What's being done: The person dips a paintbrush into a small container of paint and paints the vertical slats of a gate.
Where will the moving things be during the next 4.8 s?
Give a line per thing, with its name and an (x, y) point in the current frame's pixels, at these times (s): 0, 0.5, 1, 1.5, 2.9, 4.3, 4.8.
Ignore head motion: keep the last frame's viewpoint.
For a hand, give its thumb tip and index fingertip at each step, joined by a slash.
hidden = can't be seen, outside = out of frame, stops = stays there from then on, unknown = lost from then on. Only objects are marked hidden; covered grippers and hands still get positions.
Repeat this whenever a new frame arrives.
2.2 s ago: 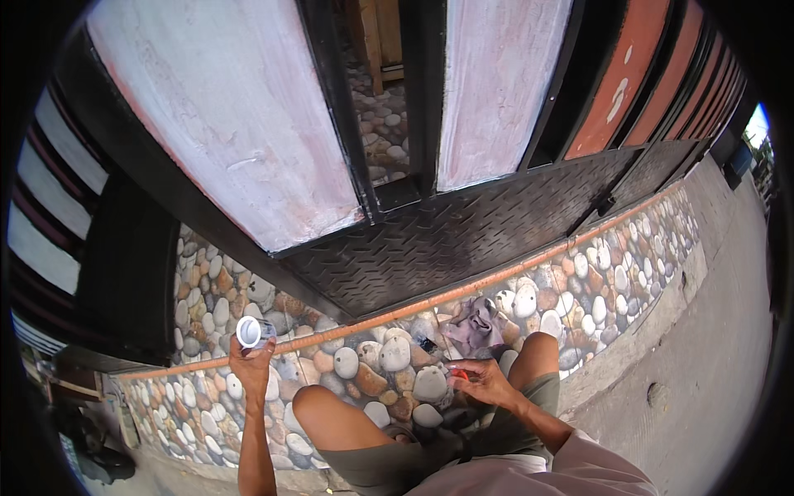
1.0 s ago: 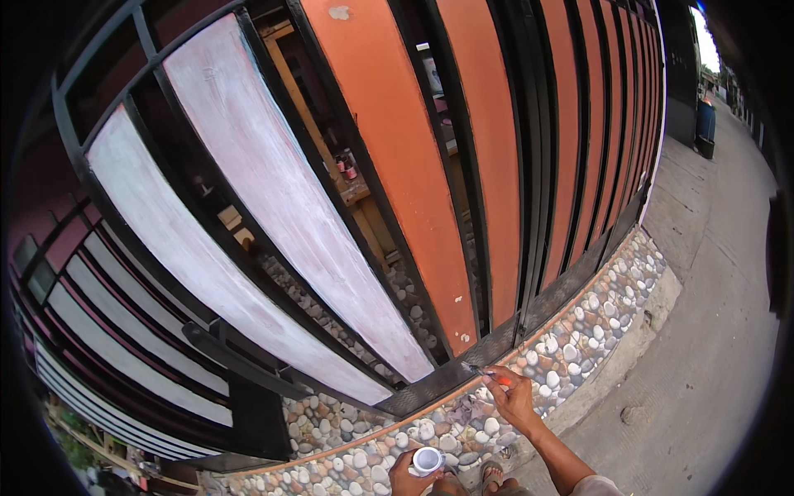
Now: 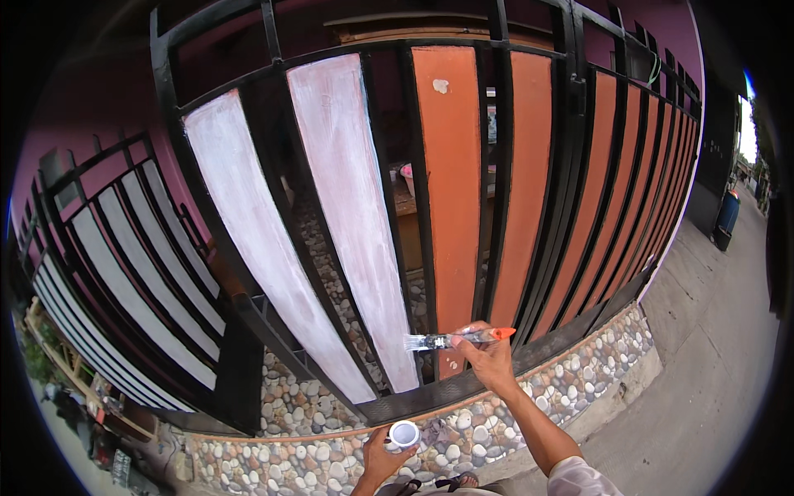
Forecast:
small white paint container: (402, 436) (389, 401) (396, 396) (406, 395) (422, 388) stops
paintbrush with orange handle: (459, 339) (421, 364) (408, 376) (426, 374) (467, 258) (465, 221) (457, 113)
left hand: (416, 446)/(398, 430) (397, 416)/(376, 392) (400, 411)/(383, 385) (410, 410)/(394, 383) (437, 396)/(418, 383) stops
right hand: (453, 338)/(455, 335) (407, 369)/(416, 364) (400, 383)/(409, 375) (415, 380)/(424, 375) (477, 273)/(465, 263) (473, 231)/(461, 220) (460, 117)/(451, 103)

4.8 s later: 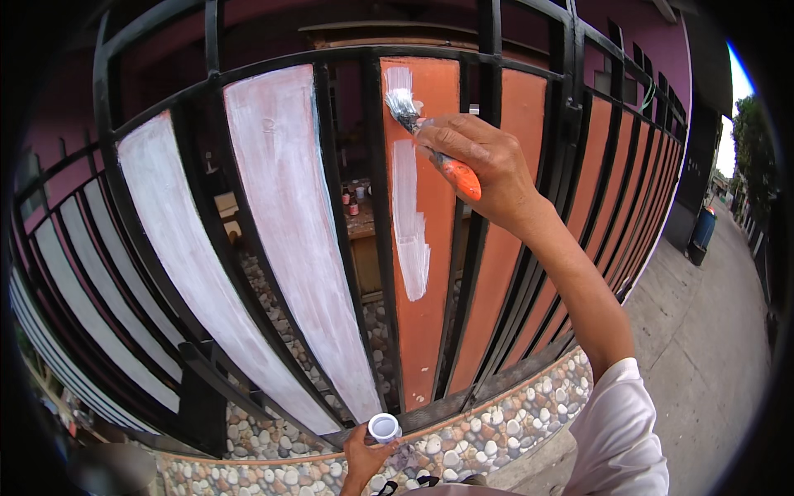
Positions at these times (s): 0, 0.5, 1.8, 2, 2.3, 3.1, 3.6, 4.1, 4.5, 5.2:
small white paint container: (383, 430) (387, 430) (389, 440) (391, 441) (391, 442) (394, 453) (398, 452) stops
paintbrush with orange handle: (432, 144) (434, 137) (447, 121) (443, 163) (440, 220) (429, 355) (449, 278) (460, 239) (442, 273) (426, 322)
left hand: (397, 441)/(377, 426) (401, 442)/(381, 425) (403, 452)/(383, 439) (404, 452)/(384, 438) (405, 454)/(385, 439) (408, 465)/(390, 448) (411, 463)/(393, 447) stops
right hand: (435, 148)/(424, 131) (435, 142)/(422, 126) (423, 114)/(432, 115) (424, 159)/(432, 155) (425, 217)/(431, 210) (425, 354)/(428, 348) (453, 287)/(447, 277) (456, 243)/(450, 230) (448, 281)/(438, 273) (435, 335)/(423, 321)

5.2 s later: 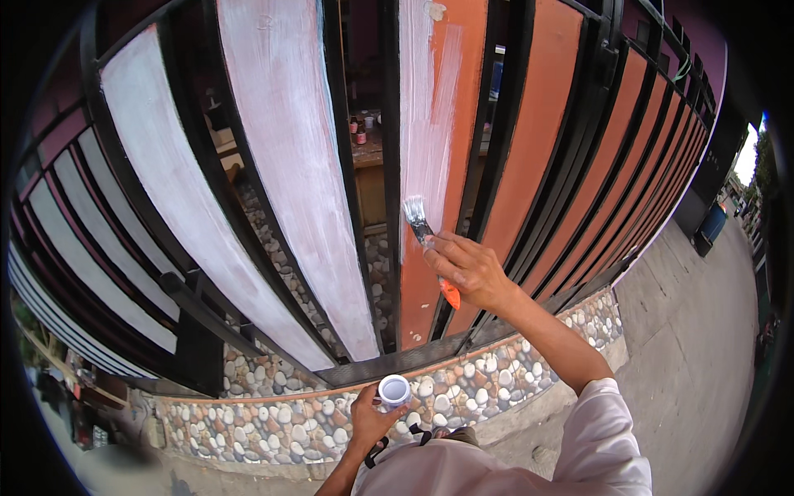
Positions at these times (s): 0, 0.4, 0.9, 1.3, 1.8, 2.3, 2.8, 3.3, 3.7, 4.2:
small white paint container: (393, 392) (393, 381) (403, 362) (404, 361) (407, 347) (400, 357) (391, 367) stops
paintbrush with orange handle: (432, 253) (456, 306) (432, 349) (430, 349) (465, 329) (504, 254) (502, 100) (495, 58) (486, 23) (455, 10)
left hand: (406, 406)/(388, 387) (401, 395)/(382, 372) (403, 379)/(389, 347) (405, 377)/(391, 346) (415, 364)/(396, 338) (412, 371)/(393, 349) (404, 379)/(383, 359) (408, 380)/(388, 362) stops
right hand: (441, 268)/(429, 251) (447, 308)/(451, 308) (418, 355)/(431, 347) (416, 357)/(427, 352) (461, 327)/(464, 329) (499, 255)/(504, 244) (494, 112)/(497, 89) (492, 70)/(490, 45) (484, 34)/(477, 6) (456, 22)/outside

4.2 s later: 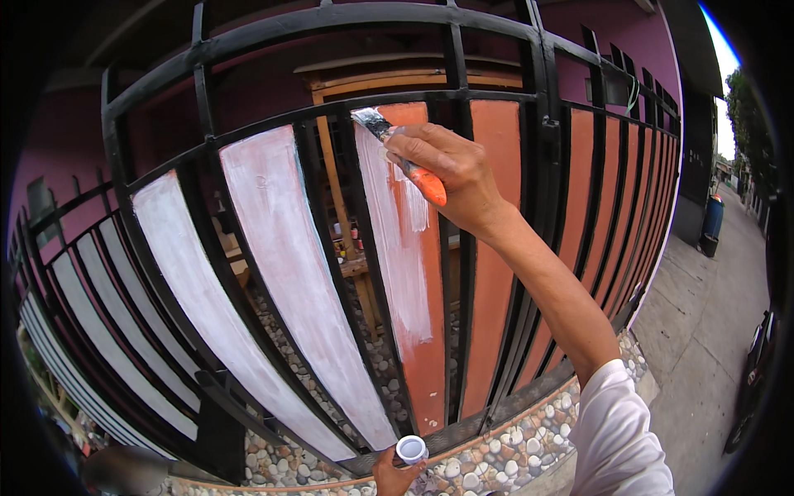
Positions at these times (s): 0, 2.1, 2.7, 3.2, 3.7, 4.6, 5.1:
small white paint container: (411, 451) (415, 450) (417, 452) (418, 456) (414, 462) stops
paintbrush with orange handle: (399, 154) (406, 173) (411, 259) (423, 183) (422, 343) (426, 393) (428, 333)
left hand: (426, 462)/(405, 447) (429, 461)/(407, 446) (431, 462)/(411, 448) (431, 465)/(412, 451) (426, 474)/(408, 457) stops
right hand: (403, 163)/(392, 146) (402, 177)/(387, 158) (416, 269)/(403, 258) (407, 197)/(405, 181) (432, 355)/(420, 343) (434, 403)/(423, 390) (427, 337)/(419, 326)

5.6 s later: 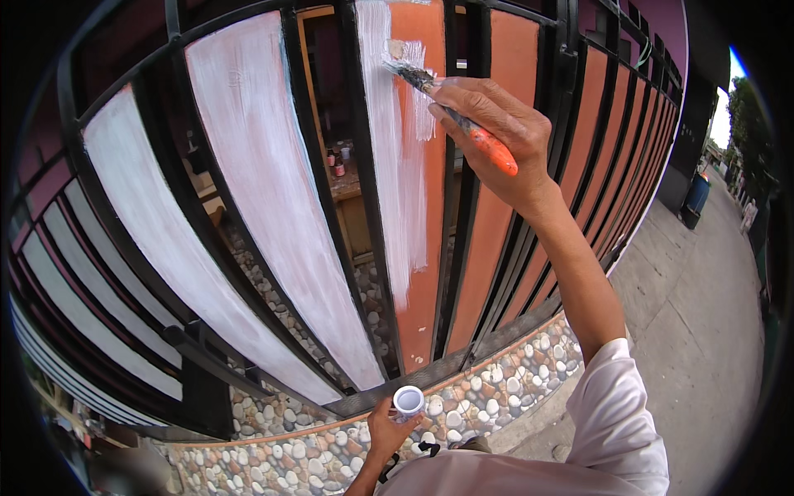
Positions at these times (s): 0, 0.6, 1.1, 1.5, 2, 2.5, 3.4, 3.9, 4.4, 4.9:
paintbrush with orange handle: (453, 113) (442, 258) (471, 37) (464, 56) (450, 55) (449, 41) (520, 25) (499, 85) (502, 32) (474, 216)
right hand: (437, 123)/(433, 104) (442, 266)/(433, 254) (453, 49)/(448, 27) (452, 73)/(448, 52) (438, 62)/(433, 40) (437, 54)/(432, 25) (498, 13)/(504, 13) (481, 72)/(489, 76) (482, 27)/(488, 34) (460, 206)/(466, 202)

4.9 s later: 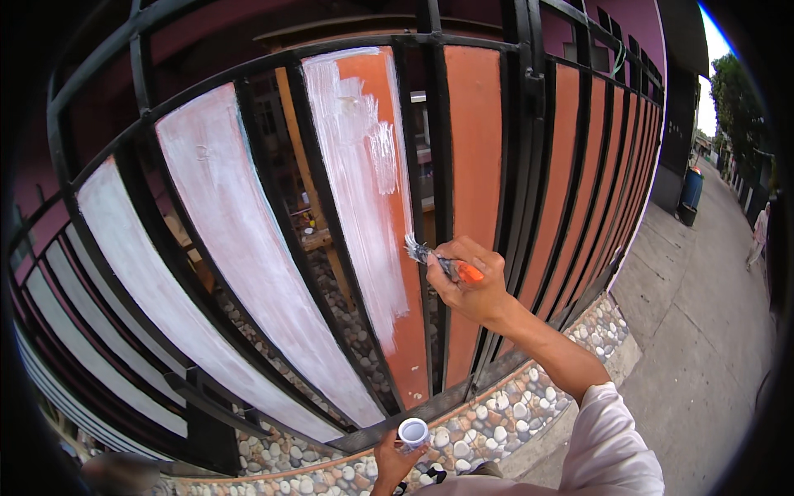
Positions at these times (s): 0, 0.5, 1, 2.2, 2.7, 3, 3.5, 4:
small white paint container: (412, 434) (410, 432) (412, 434) (405, 416) (411, 420) (417, 414) (411, 405) (403, 421)
paintbrush with orange handle: (444, 263) (431, 103) (427, 170) (429, 395) (426, 401) (449, 382) (461, 367) (456, 273)
left hand: (427, 445)/(407, 430) (425, 443)/(404, 429) (426, 444)/(406, 430) (415, 430)/(389, 408) (421, 435)/(396, 412) (429, 428)/(402, 408) (425, 417)/(401, 399) (419, 432)/(396, 417)
right hand: (429, 254)/(435, 250) (414, 110)/(415, 96) (425, 175)/(414, 163) (417, 408)/(423, 400) (418, 414)/(422, 403) (440, 389)/(447, 387) (456, 363)/(459, 361) (443, 283)/(444, 264)

